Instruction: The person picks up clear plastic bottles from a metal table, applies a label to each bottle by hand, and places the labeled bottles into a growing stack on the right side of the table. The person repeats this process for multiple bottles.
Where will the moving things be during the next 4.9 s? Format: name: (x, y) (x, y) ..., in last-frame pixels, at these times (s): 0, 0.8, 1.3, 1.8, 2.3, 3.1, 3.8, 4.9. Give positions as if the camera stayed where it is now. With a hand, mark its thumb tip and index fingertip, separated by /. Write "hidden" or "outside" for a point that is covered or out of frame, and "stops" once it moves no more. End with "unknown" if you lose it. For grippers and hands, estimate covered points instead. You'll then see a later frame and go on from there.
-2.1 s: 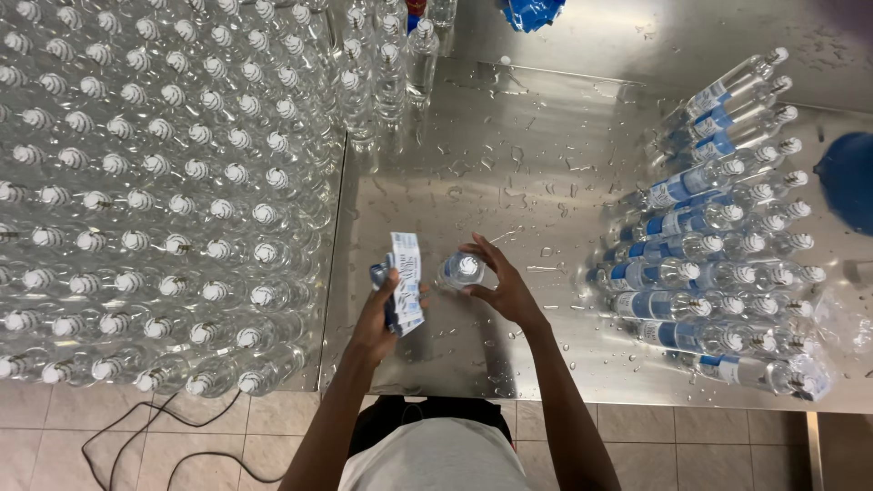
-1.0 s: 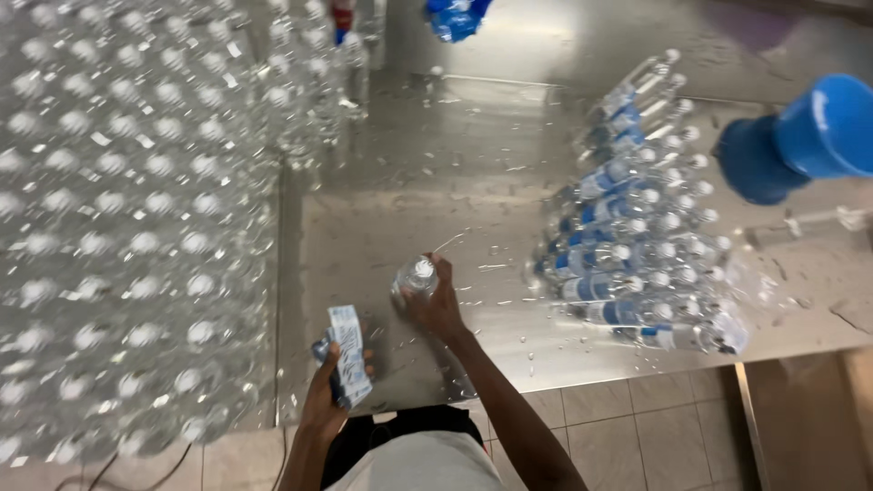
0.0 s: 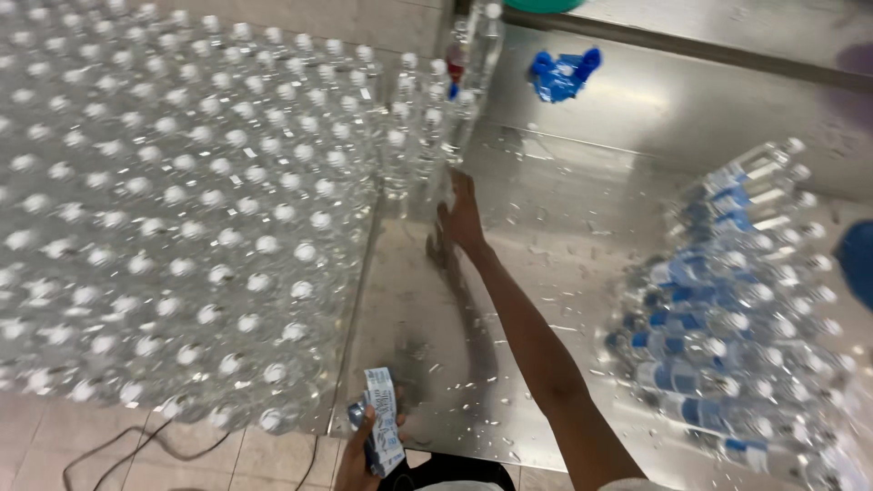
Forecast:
stack of blue and white labels: (381, 421) (403, 380) (437, 425) (419, 406) (424, 377) (442, 352) (397, 394) (390, 411)
clear plastic bottle: (396, 166) (458, 296) (475, 328) (475, 328) (475, 328) (484, 324) (476, 325) hidden
blue and white sleeve label: hidden hidden (463, 405) (477, 335) (479, 320) (485, 322) (470, 329) hidden
left hand: (371, 410)/(379, 389) (395, 369)/(418, 355) (448, 412)/(468, 410) (421, 388)/(441, 375) (424, 360)/(447, 344) (445, 337)/(457, 332) (392, 377)/(412, 361) (384, 393)/(404, 377)
right hand: (445, 201)/(447, 166) (441, 301)/(476, 282) (470, 393)/(473, 364) (499, 340)/(506, 327) (505, 328)/(502, 322) (469, 339)/(507, 292) (459, 337)/(486, 296) (504, 265)/(529, 245)

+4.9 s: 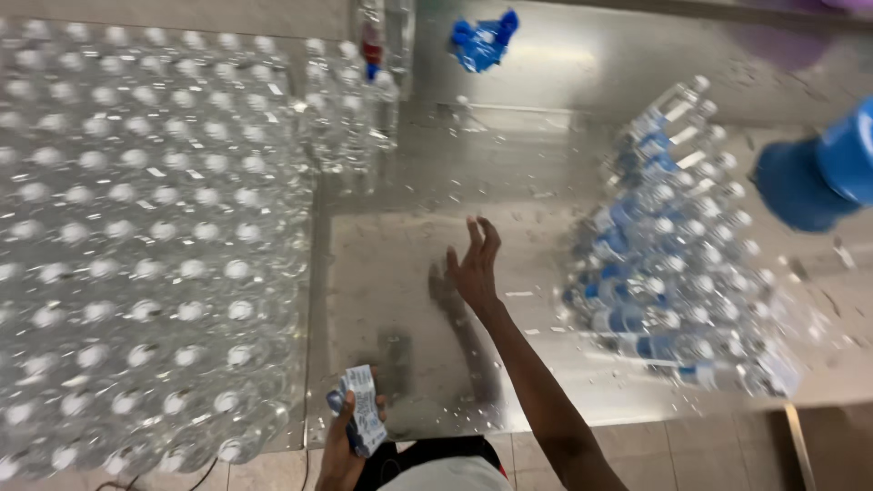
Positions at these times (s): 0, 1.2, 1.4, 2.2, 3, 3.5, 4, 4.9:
stack of blue and white labels: (360, 411) (385, 387) (394, 394) (362, 369) (360, 377) (350, 397) (361, 394) (358, 420)
clear plastic bottle: (355, 134) (408, 306) (406, 305) (406, 305) (407, 304) (410, 304) (412, 304) hidden
blue and white sleeve label: hidden hidden (403, 382) (410, 298) (409, 302) (406, 309) (408, 308) hidden
left hand: (350, 394)/(370, 374) (380, 370)/(402, 360) (393, 377)/(411, 373) (356, 353)/(374, 335) (354, 362)/(372, 345) (344, 381)/(362, 362) (358, 379)/(376, 366) (350, 401)/(366, 384)
right hand: (449, 244)/(469, 220) (410, 326)/(449, 293) (409, 368)/(416, 340) (426, 291)/(430, 282) (410, 323)/(420, 273) (403, 322)/(415, 286) (399, 317)/(435, 276) (424, 225)/(437, 192)

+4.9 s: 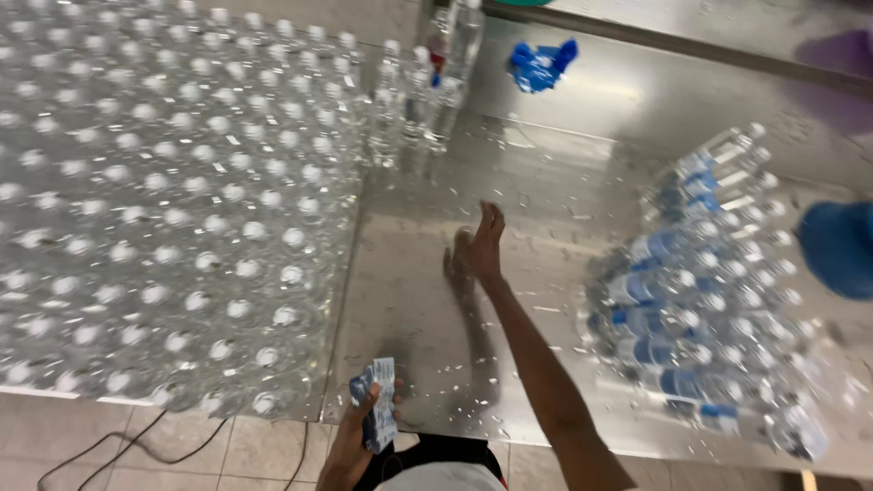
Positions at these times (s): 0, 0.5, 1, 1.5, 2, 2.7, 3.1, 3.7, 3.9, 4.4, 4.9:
stack of blue and white labels: (378, 404) (369, 409) (398, 359) (416, 392) (396, 393) (384, 386) (384, 385) (366, 399) (366, 401) (412, 386) (394, 385)
clear plastic bottle: (443, 115) (438, 119) (432, 293) (430, 302) (430, 302) (430, 302) (434, 298) (428, 299) (428, 300) (528, 295) hidden
blue and white sleeve label: hidden hidden hidden (425, 382) (422, 358) (433, 297) (437, 296) (423, 304) (422, 305) (520, 298) hidden
left hand: (374, 383)/(388, 371) (370, 405)/(382, 390) (392, 344)/(413, 332) (421, 375)/(437, 362) (400, 373)/(420, 357) (381, 371)/(401, 359) (381, 370)/(402, 361) (364, 384)/(381, 368) (363, 385)/(382, 368) (412, 370)/(426, 360) (393, 368)/(407, 362)
right hand: (465, 228)/(481, 198) (421, 139)/(461, 117) (414, 303)/(449, 274) (434, 362)/(435, 342) (448, 330)/(447, 318) (446, 312)/(458, 275) (436, 314)/(446, 279) (420, 318)/(428, 301) (421, 319)/(440, 285) (513, 295)/(544, 283) (478, 240)/(497, 217)

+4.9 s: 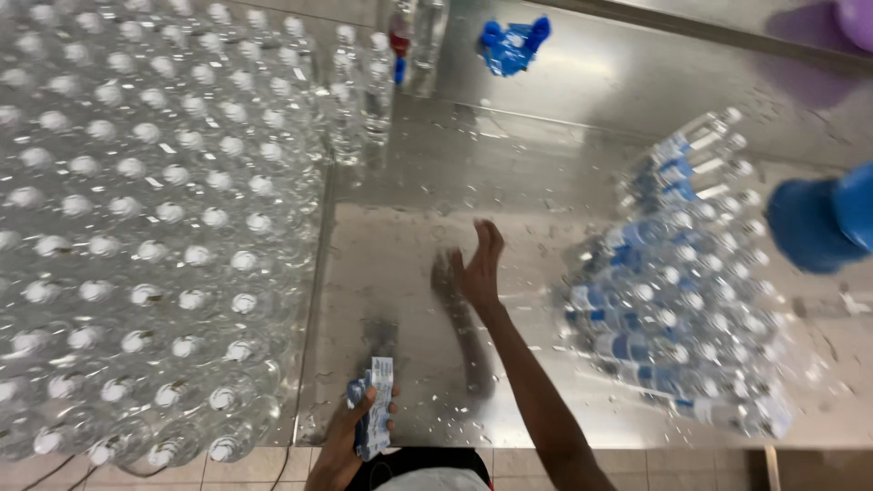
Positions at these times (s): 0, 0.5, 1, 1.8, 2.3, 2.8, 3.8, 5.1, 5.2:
stack of blue and white labels: (375, 406) (353, 423) (369, 388) (375, 425) (346, 397) (355, 396) (326, 411) (342, 404) (338, 412)
clear plastic bottle: (378, 101) (382, 104) (398, 303) (393, 340) (393, 340) (399, 337) (404, 323) hidden hidden
blue and white sleeve label: hidden hidden hidden (390, 408) (401, 335) (402, 334) (398, 327) hidden hidden
left hand: (373, 391)/(388, 379) (346, 405)/(370, 400) (362, 374)/(385, 360) (377, 410)/(403, 391) (342, 387)/(366, 362) (353, 393)/(373, 368) (323, 408)/(344, 388) (339, 397)/(358, 384) (334, 409)/(350, 387)
right hand: (457, 247)/(475, 221) (364, 127)/(396, 99) (385, 316)/(391, 300) (411, 378)/(413, 366) (424, 325)/(424, 316) (406, 357)/(419, 307) (396, 345)/(420, 304) (418, 243)/(431, 218) (378, 191)/(399, 159)

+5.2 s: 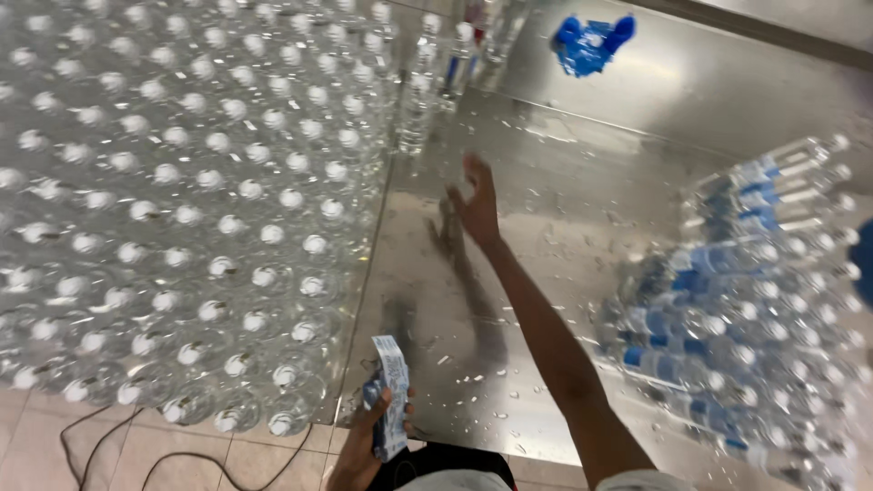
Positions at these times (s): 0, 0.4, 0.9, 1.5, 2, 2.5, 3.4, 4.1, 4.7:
stack of blue and white labels: (389, 397) (389, 389) (424, 403) (414, 436) (404, 414) (412, 413) (409, 412) (410, 413) (424, 367)
clear plastic bottle: (413, 115) (417, 137) (464, 329) (468, 351) stops
blue and white sleeve label: hidden hidden hidden (450, 409) (483, 331) (487, 340) (492, 335) (493, 317) (475, 310)
left hand: (388, 394)/(400, 374) (391, 389)/(402, 365) (426, 401)/(446, 389) (430, 432)/(448, 421) (406, 407)/(426, 393) (413, 405)/(432, 392) (410, 405)/(431, 388) (411, 404)/(432, 377) (426, 359)/(443, 347)
right hand: (448, 183)/(472, 154) (403, 155)/(440, 126) (462, 355)/(489, 319) (468, 388)/(472, 361) (501, 329)/(504, 320) (501, 327)/(498, 316) (507, 318)/(500, 307) (500, 320)/(482, 307) (498, 305)/(498, 289)

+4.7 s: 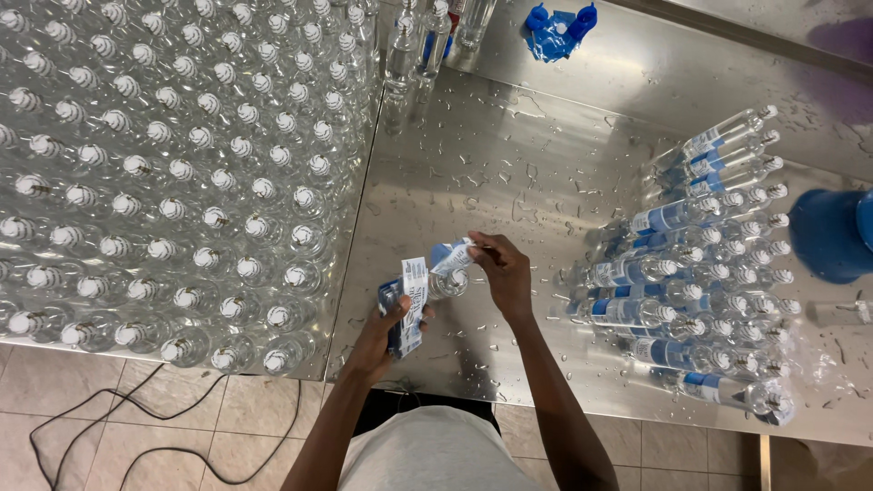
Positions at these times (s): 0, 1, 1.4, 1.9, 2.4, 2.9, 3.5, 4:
stack of blue and white labels: (405, 308) (429, 319) (421, 315) (408, 313) (427, 317) (398, 308) (375, 340) (382, 342)
blue and white sleeve label: (452, 255) (469, 280) (458, 277) (455, 277) (458, 277) (455, 281) (438, 285) (441, 283)
left hand: (407, 296)/(422, 292) (432, 310)/(443, 304) (416, 306)/(435, 299) (395, 292)/(427, 288) (423, 309)/(440, 298) (394, 299)/(413, 292) (371, 330)/(391, 320) (378, 334)/(395, 315)
right hand: (472, 249)/(472, 235) (483, 265)/(480, 258) (467, 258)/(464, 252) (470, 260)/(466, 253) (477, 283)/(473, 269) (449, 300)/(470, 241) (430, 296)/(453, 268) (425, 292)/(454, 262)

